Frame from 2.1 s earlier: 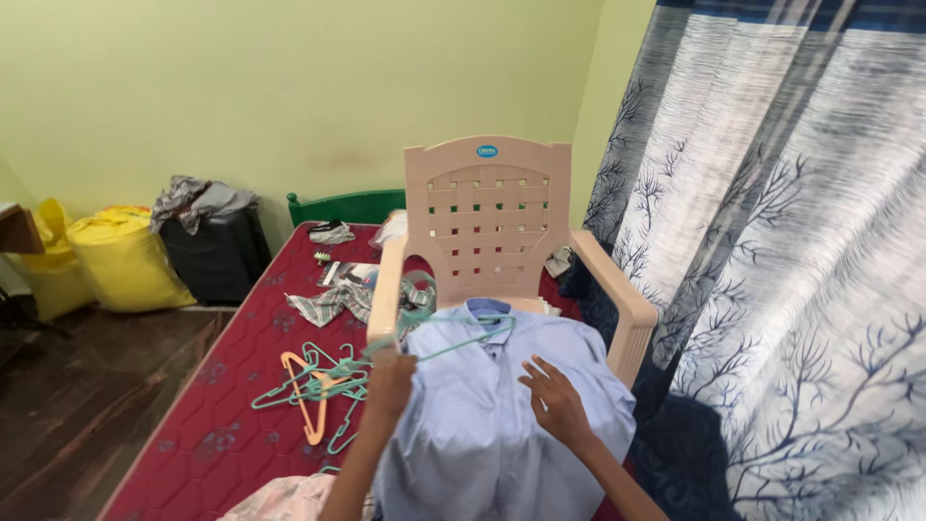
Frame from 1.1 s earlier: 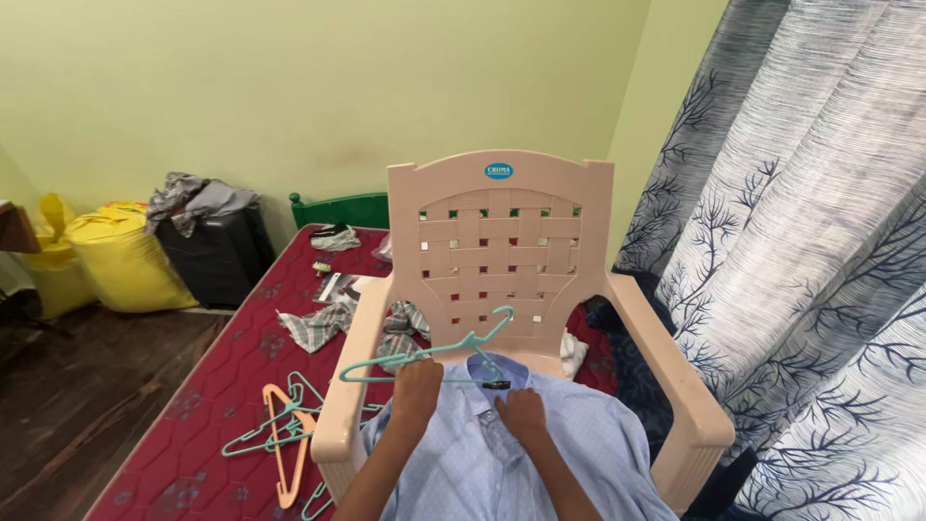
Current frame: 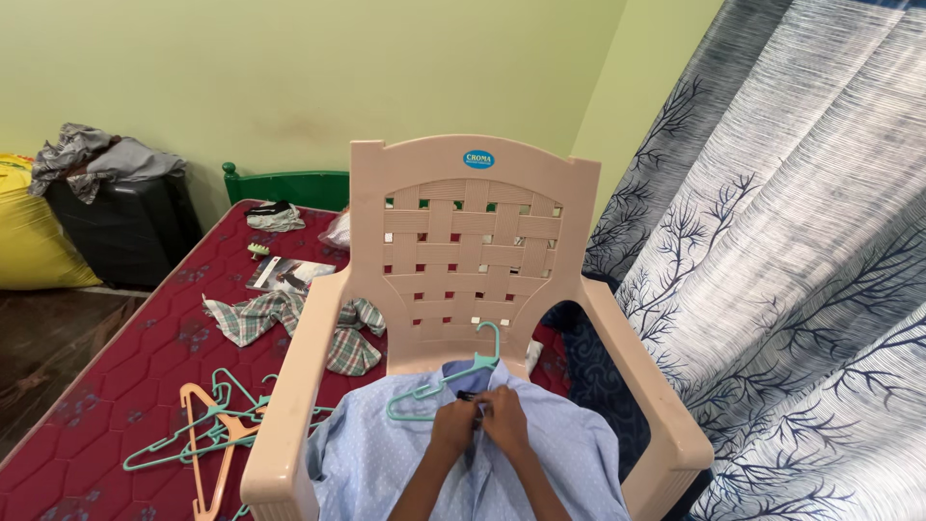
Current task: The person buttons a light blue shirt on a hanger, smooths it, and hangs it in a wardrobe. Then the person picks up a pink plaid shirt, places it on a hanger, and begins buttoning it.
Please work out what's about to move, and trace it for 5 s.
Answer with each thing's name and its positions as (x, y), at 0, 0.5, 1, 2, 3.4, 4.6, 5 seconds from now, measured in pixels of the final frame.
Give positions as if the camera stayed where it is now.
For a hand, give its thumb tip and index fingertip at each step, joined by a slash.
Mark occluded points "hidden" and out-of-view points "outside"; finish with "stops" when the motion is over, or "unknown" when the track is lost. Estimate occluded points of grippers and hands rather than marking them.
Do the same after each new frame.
light blue shirt: (470, 460) (472, 467) (460, 454) (458, 481) (461, 467) (463, 483) (459, 483)
left hand: (478, 419)/(477, 415) (479, 437)/(454, 446) (424, 402)/(417, 413) (366, 394)/(377, 413) (444, 406)/(432, 409) (421, 415)/(411, 414) (445, 414)/(432, 393)
right hand: (487, 406)/(476, 398) (488, 410)/(485, 409) (487, 408)/(486, 404) (495, 412)/(494, 404) (454, 422)/(474, 433) (465, 421)/(467, 431) (460, 423)/(460, 436)

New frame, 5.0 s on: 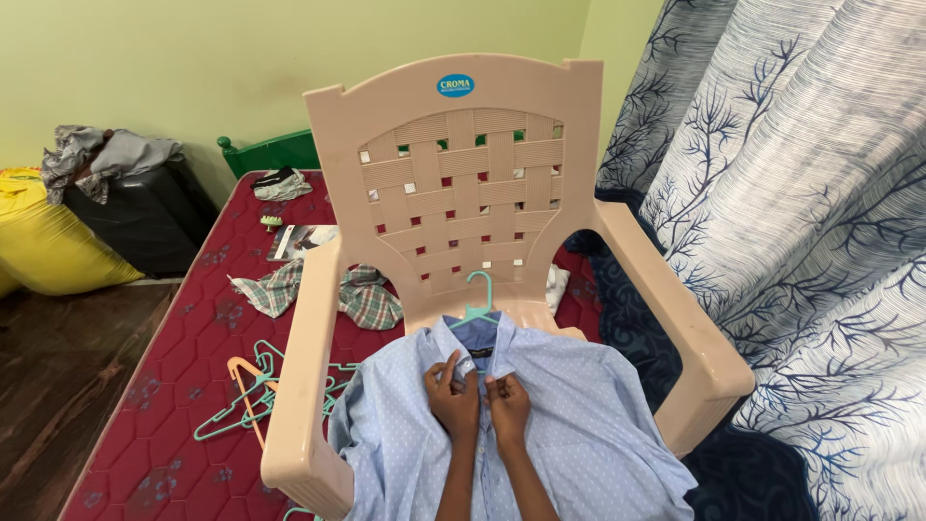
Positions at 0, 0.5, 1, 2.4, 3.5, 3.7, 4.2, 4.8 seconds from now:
light blue shirt: (495, 431) (498, 427) (497, 428) (493, 460) stops
left hand: (470, 371)/(454, 352) (479, 364)/(429, 345) (480, 368)/(439, 341) (482, 403)/(462, 379) (483, 402)/(464, 380) (478, 402)/(457, 386) (474, 407)/(457, 391) (479, 398)/(456, 381)
right hand: (487, 377)/(489, 390) (483, 384)/(486, 386) (497, 380)/(494, 381) (489, 408)/(489, 407) (496, 411)/(489, 404) (490, 413)/(488, 408) (488, 409)/(485, 408) (476, 416)/(481, 419)

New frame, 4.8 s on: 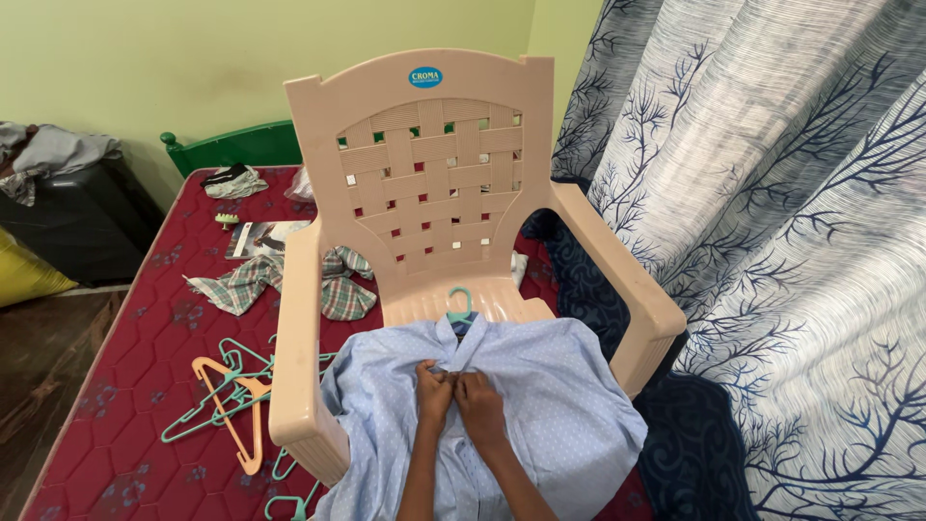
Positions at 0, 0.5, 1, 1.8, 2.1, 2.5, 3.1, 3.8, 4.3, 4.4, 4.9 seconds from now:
light blue shirt: (477, 417) (480, 418) (480, 407) (470, 343) (470, 353) (491, 350) (477, 370) (478, 377) (484, 394) (480, 398) (479, 407)
teal plastic hanger: (462, 327) (462, 327) (465, 328) (451, 229) (460, 259) (483, 253) (460, 285) (466, 287) (464, 299) stops
left hand: (458, 368)/(435, 355) (457, 370)/(446, 355) (453, 378)/(439, 357) (469, 384)/(469, 356) (431, 344)/(433, 332) (372, 294)/(365, 294) (455, 360)/(447, 337) (456, 395)/(443, 364) (459, 400)/(452, 375) (458, 400)/(454, 381) (450, 389)/(450, 368)
right hand: (457, 381)/(462, 383) (470, 379)/(465, 383) (460, 307)/(480, 286) (441, 185)/(445, 179) (460, 222)/(457, 220) (493, 212)/(487, 207) (454, 253)/(459, 248) (467, 252)/(473, 243) (471, 372)/(478, 368) (473, 385)/(485, 384) (494, 375)/(490, 377)

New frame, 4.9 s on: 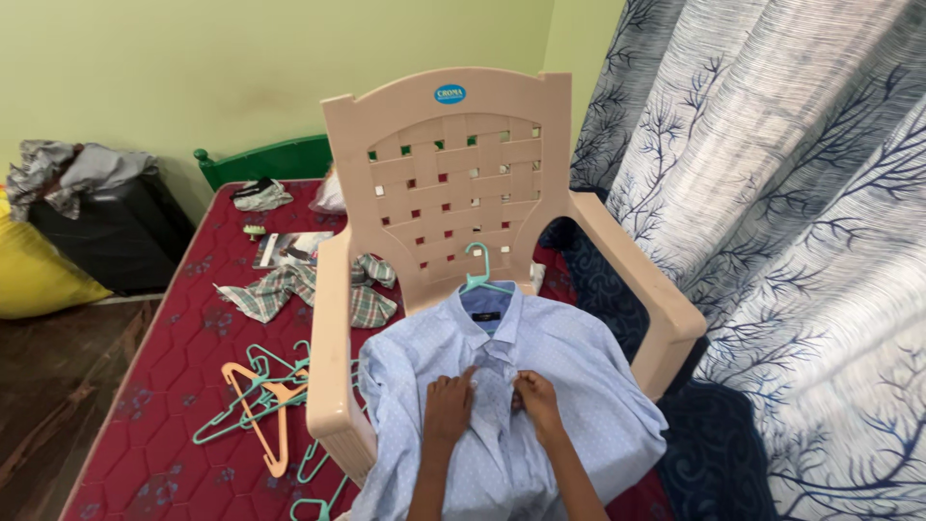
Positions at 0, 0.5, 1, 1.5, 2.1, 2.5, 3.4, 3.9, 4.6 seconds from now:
light blue shirt: (499, 408) (508, 417) (510, 422) (509, 427) (514, 430) (512, 430) (512, 428) (508, 427) (513, 433)
left hand: (472, 390)/(472, 369) (476, 379)/(470, 382) (481, 383)/(476, 384) (497, 392)/(494, 386) (502, 389)/(501, 386) (503, 390)/(500, 385) (500, 389)/(496, 382) (490, 386)/(488, 386) (494, 398)/(493, 376)
right hand: (514, 377)/(510, 380) (518, 381)/(511, 375) (507, 387)/(504, 385) (503, 392)/(500, 388) (509, 393)/(508, 386) (509, 389)/(508, 384) (508, 398)/(505, 386) (504, 397)/(498, 391) (521, 410)/(525, 385)

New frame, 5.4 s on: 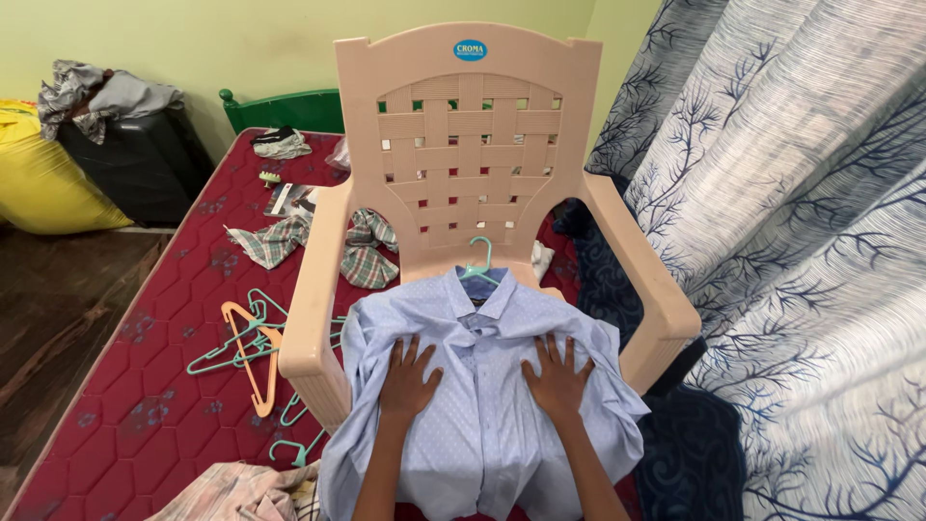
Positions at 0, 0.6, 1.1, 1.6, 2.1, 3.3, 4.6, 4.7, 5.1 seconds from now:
light blue shirt: (483, 394) (482, 375) (483, 377) (483, 370) (484, 372) (480, 373) (481, 381) stops
left hand: (440, 371)/(432, 344) (443, 355)/(449, 332) (467, 347)/(449, 360) (465, 352)/(456, 339) (467, 353)/(458, 341) (480, 349)/(466, 314) (467, 343)/(463, 342) (472, 348)/(468, 346) (481, 368)/(479, 360)
right hand: (525, 364)/(540, 338) (521, 339)/(540, 313) (522, 341)/(539, 317) (516, 338)/(528, 314) (475, 360)/(495, 360) (495, 344)/(499, 343) (493, 363)/(490, 361) stops

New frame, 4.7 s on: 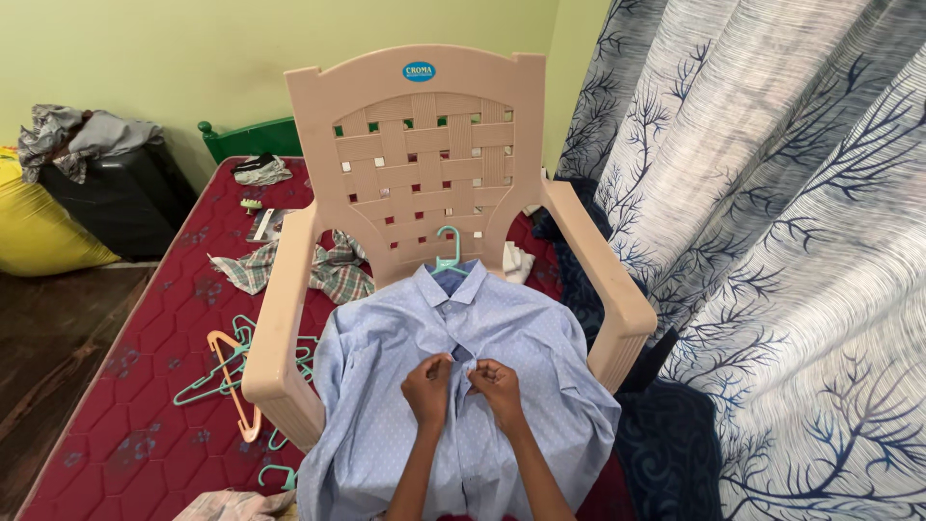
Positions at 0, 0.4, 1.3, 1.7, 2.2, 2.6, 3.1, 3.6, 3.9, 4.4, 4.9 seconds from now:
light blue shirt: (459, 391) (463, 396) (461, 397) (462, 398) (463, 380) (469, 368) (466, 375) (465, 384) stops
left hand: (447, 359)/(444, 357) (458, 378)/(457, 370) (455, 372)/(450, 365) (453, 374)/(449, 360) (441, 345)/(445, 333) (447, 320)/(451, 310) (461, 379)/(453, 359) (456, 376)/(452, 362) (457, 369)/(456, 363) (460, 363)/(454, 361) (455, 368)/(449, 368)
right hand: (470, 373)/(467, 371) (467, 378)/(467, 376) (463, 384)/(462, 380) (467, 375)/(464, 375) (471, 343)/(467, 341) (473, 320)/(471, 322) (465, 318)/(465, 319) (453, 368)/(466, 357) (477, 363)/(477, 363) (485, 371)/(479, 371) (474, 371)/(470, 370)

